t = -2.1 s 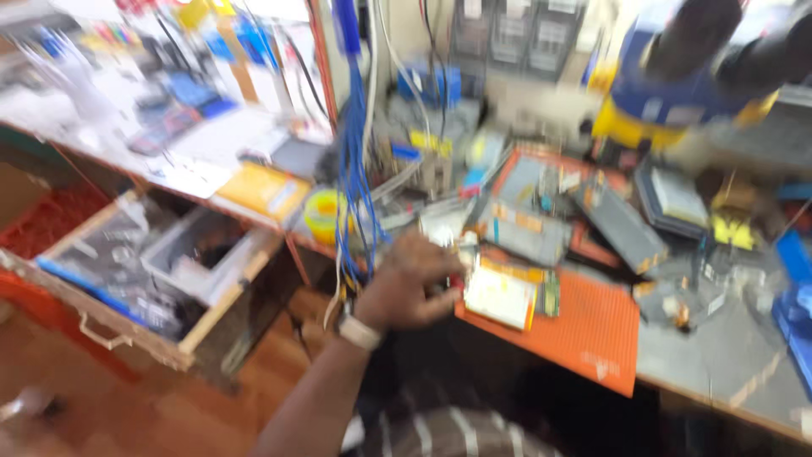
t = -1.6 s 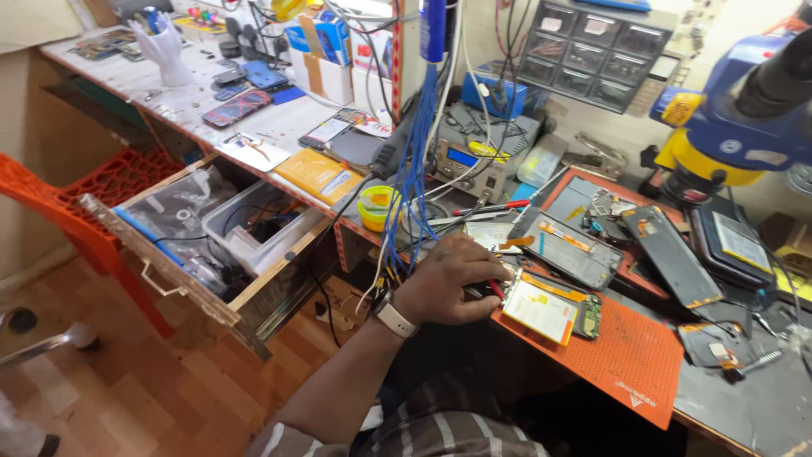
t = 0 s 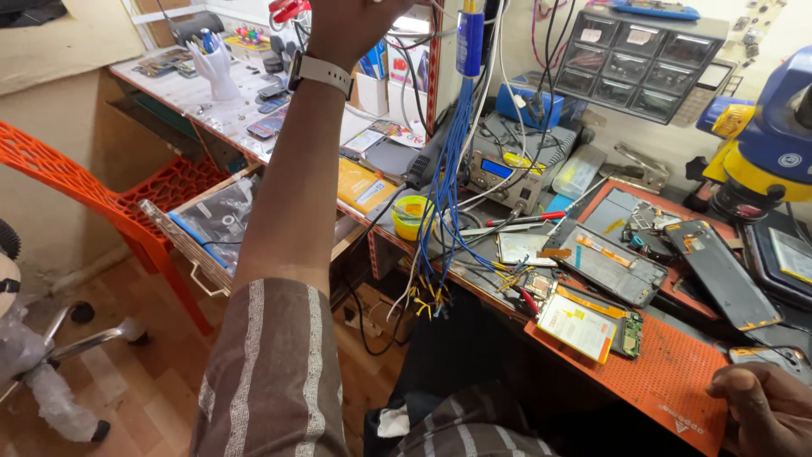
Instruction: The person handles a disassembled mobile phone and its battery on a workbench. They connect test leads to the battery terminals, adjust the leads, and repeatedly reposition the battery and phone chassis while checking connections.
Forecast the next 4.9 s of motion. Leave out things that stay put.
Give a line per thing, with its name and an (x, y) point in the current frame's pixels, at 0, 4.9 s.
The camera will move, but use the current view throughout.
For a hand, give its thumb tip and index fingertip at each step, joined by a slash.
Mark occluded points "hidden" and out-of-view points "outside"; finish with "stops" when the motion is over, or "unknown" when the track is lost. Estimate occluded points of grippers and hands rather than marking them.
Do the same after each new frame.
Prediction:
right hand: (737, 374)/(718, 389) (720, 381)/(720, 388)

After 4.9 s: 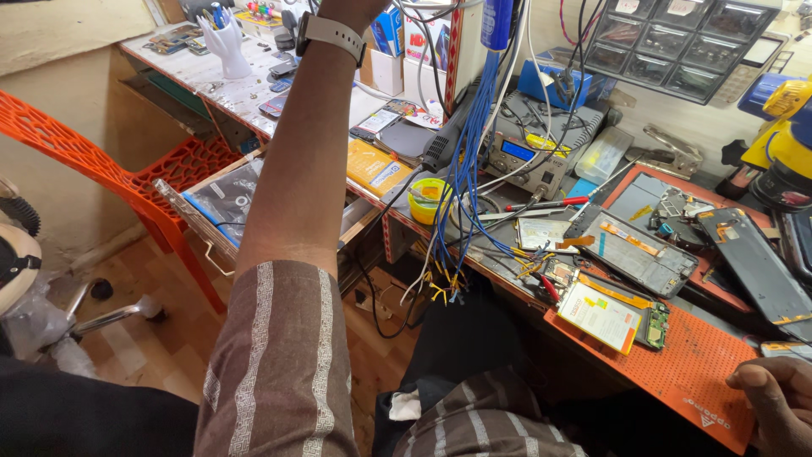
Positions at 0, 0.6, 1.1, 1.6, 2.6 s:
right hand: (747, 373)/(745, 380) (744, 371)/(739, 382) (745, 374)/(737, 385) (681, 368)/(704, 364) (616, 372)/(640, 331)

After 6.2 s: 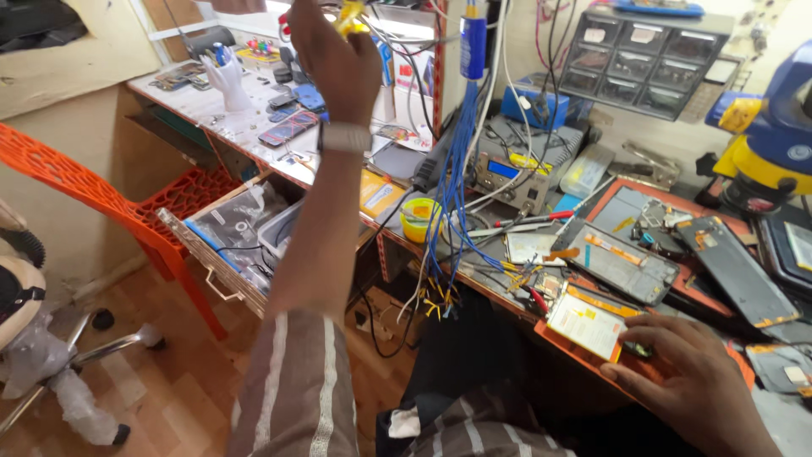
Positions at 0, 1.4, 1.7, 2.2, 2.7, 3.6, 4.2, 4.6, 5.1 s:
red alligator clip test lead: (538, 301) hidden (544, 306) (546, 311) stops
left hand: (369, 32)/outside (575, 367)/(567, 302) (571, 360)/(570, 287) (570, 367)/(569, 301) (571, 361)/(566, 303) (572, 361)/(568, 302) (573, 361)/(568, 304) (572, 357)/(567, 305) (569, 354)/(567, 312)

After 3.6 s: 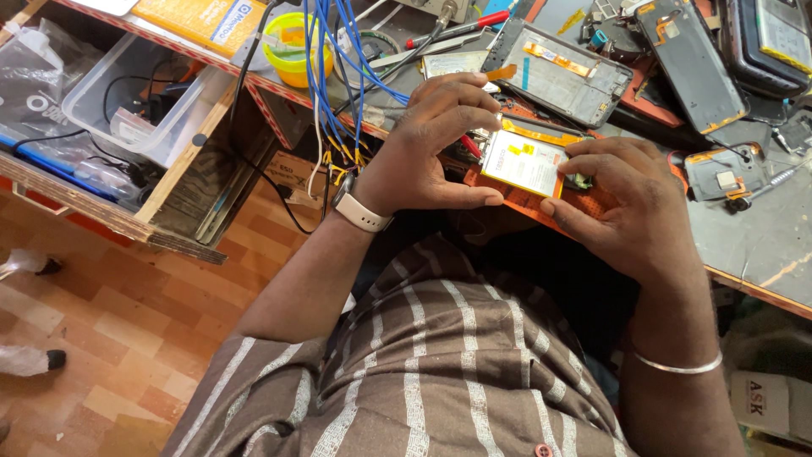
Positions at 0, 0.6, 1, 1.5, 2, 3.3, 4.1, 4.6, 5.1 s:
opened phone chassis with yellow-edged battery: (524, 163) (525, 163) (526, 162) (526, 161) (529, 153) (534, 153) stops
left hand: (501, 200)/(497, 131) (502, 200)/(497, 133) (501, 195)/(496, 135) (498, 192)/(496, 143) (490, 175)/(498, 126) (470, 168)/(488, 114) (484, 157)/(495, 108) (478, 152)/(534, 89) (481, 142)/(559, 92)
right hand: (546, 206)/(566, 173) (546, 206)/(567, 175) (547, 207)/(566, 173) (550, 201)/(569, 176) (567, 175)/(579, 160) (562, 188)/(580, 167) (568, 180)/(583, 163) (564, 181)/(579, 160) (559, 181)/(579, 156)

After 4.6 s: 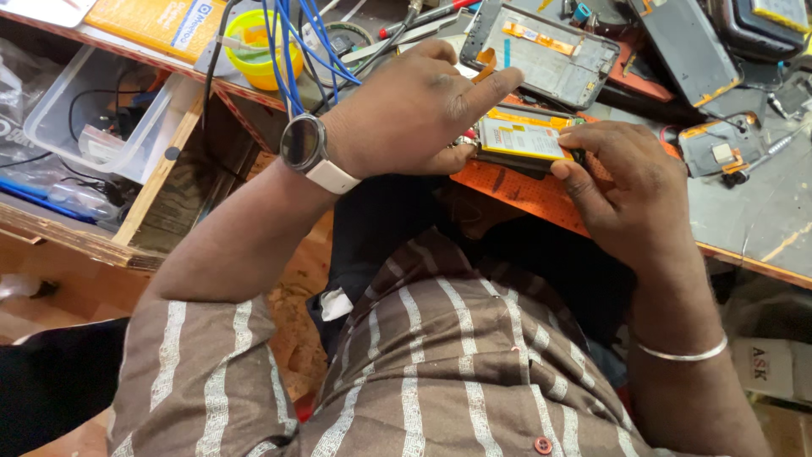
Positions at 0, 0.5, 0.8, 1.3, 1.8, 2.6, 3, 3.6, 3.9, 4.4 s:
opened phone chassis with yellow-edged battery: (521, 140) (523, 138) (526, 135) (527, 129) (532, 116) (535, 115) (535, 111) (535, 110) (533, 114) (529, 128)
red alligator clip test lead: (469, 133) hidden hidden hidden (473, 98) hidden hidden (477, 91) hidden hidden
left hand: (462, 141)/(515, 71) (464, 131)/(541, 73) (461, 133)/(535, 70) (468, 133)/(519, 64) (468, 111)/(515, 7) (474, 113)/(524, 13) (472, 115)/(520, 17) (474, 103)/(515, 11) (471, 116)/(514, 30) (467, 131)/(515, 65)
right hand: (553, 165)/(568, 142) (549, 166)/(567, 139) (559, 158)/(574, 139) (566, 147)/(578, 126) (578, 122)/(584, 112) (578, 120)/(586, 110) (579, 124)/(586, 110) (580, 123)/(585, 110) (566, 136)/(583, 117) (543, 165)/(578, 121)

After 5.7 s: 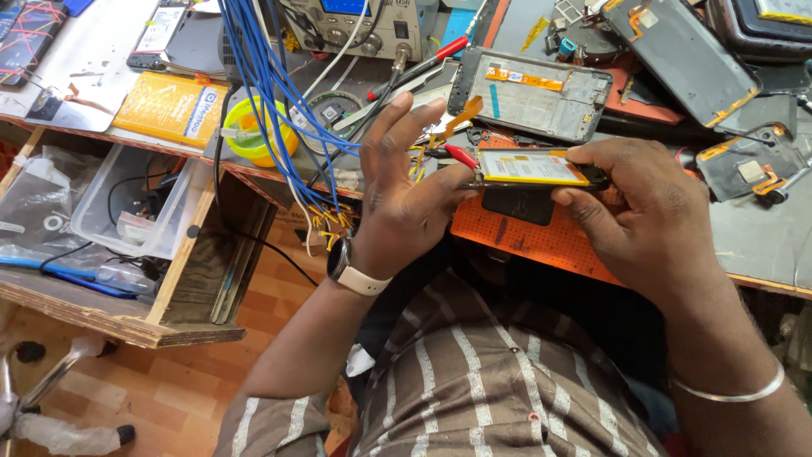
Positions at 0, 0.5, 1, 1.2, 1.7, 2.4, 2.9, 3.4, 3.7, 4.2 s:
opened phone chassis with yellow-edged battery: (530, 169) (534, 162) (533, 167) (539, 166) (543, 162) (522, 137) (520, 134) stops
red alligator clip test lead: (462, 156) (459, 152) (464, 161) (471, 158) (477, 148) (485, 120) (487, 112) stops
left hand: (475, 188)/(469, 174) (483, 188)/(467, 162) (478, 193)/(472, 173) (482, 196)/(476, 179) (482, 180)/(484, 165) (499, 163)/(489, 140) (503, 157)/(494, 132) stops
right hand: (557, 195)/(581, 154) (558, 185)/(597, 143) (598, 183)/(597, 167) (604, 183)/(609, 177) (583, 176)/(608, 147) (536, 151)/(539, 148) (540, 147)/(537, 143) stops

